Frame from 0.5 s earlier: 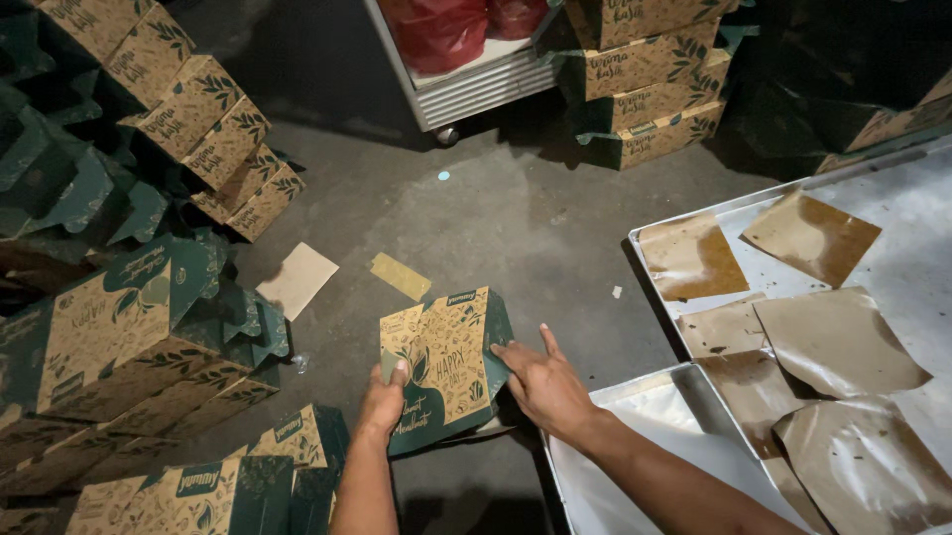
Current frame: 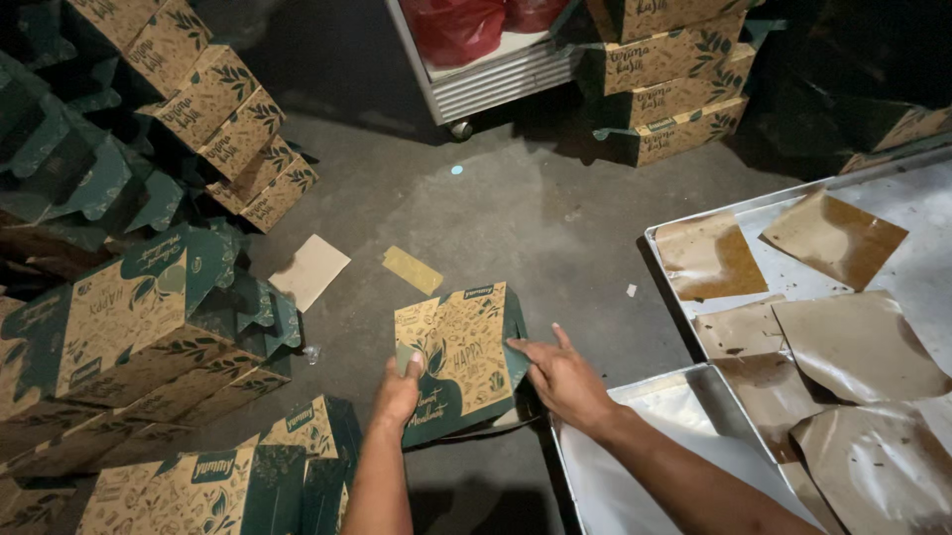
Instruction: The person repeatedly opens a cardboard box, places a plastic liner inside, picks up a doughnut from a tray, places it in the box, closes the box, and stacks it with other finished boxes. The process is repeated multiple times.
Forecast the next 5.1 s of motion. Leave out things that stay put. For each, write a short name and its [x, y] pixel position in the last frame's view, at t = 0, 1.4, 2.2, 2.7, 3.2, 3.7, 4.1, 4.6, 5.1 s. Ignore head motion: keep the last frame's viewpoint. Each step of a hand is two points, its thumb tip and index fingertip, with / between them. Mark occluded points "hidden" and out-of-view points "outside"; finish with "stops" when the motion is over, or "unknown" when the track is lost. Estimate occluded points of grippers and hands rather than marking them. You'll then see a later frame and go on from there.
green and tan Happy Day box: [458, 361] [465, 359] [456, 357] [453, 358] [454, 359] [460, 360] [472, 353] [313, 323] [193, 490]
left hand: [418, 350]/[406, 348] [426, 349]/[394, 343] [534, 369]/[528, 347] [530, 374]/[522, 354] [534, 380]/[525, 361] [545, 399]/[509, 328] [439, 350]/[415, 355] [209, 350]/[202, 340] [67, 530]/outside
right hand: [533, 365]/[510, 341] [544, 366]/[532, 344] [530, 361]/[531, 354] [521, 369]/[515, 352] [526, 379]/[519, 360] [517, 347]/[528, 335] [506, 337]/[510, 359] [361, 364]/[385, 329] outside/[271, 451]

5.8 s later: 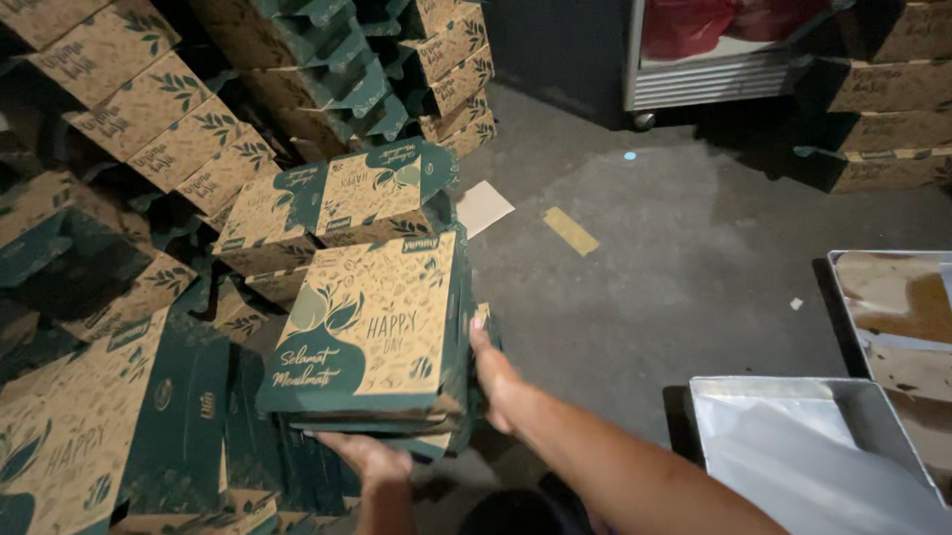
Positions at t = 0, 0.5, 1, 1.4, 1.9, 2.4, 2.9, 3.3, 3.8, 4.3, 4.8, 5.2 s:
green and tan Happy Day box: [372, 324] [382, 301] [387, 312] [347, 340] [331, 301] stops
stack of closed green and tan boxes: [390, 419] [409, 400] [415, 409] [392, 419] [425, 345] stops
stack of green and tan boxes with open flaps: [890, 97] [890, 97] [890, 97] [890, 97] [890, 97] [890, 97] [890, 97] [883, 104] [810, 76] [614, 192] [568, 217] [540, 229]
left hand: [305, 428]/[347, 369] [314, 427]/[333, 378] [334, 464]/[356, 430] [350, 455]/[368, 430] [482, 391]/[491, 397] [718, 277]/[690, 278] [812, 162]/[816, 156] [786, 143]/[800, 136] [690, 163]/[699, 172] [567, 258]/[553, 268] [487, 294]/[483, 313] [440, 291]/[451, 322]
right hand: [474, 319]/[452, 347] [486, 290]/[454, 319] [499, 311]/[462, 340] [459, 345]/[417, 369] [572, 326]/[561, 331] outside outside outside [879, 212]/[842, 209] [634, 329]/[622, 338] [690, 303]/[678, 317] [655, 292]/[620, 310]

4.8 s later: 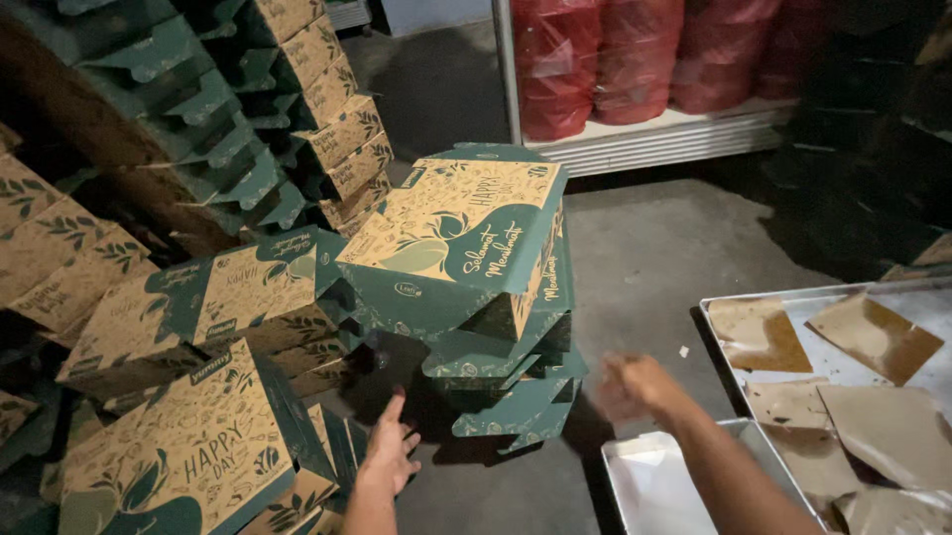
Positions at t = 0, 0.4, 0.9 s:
stack of green and tan boxes with open flaps: [473, 290] [448, 304] [388, 304]
left hand: [399, 379]/[400, 396] [348, 382]/[366, 411] [305, 383]/[324, 377]
right hand: [591, 362]/[585, 375] [560, 355]/[535, 374] [512, 396]/[543, 387]

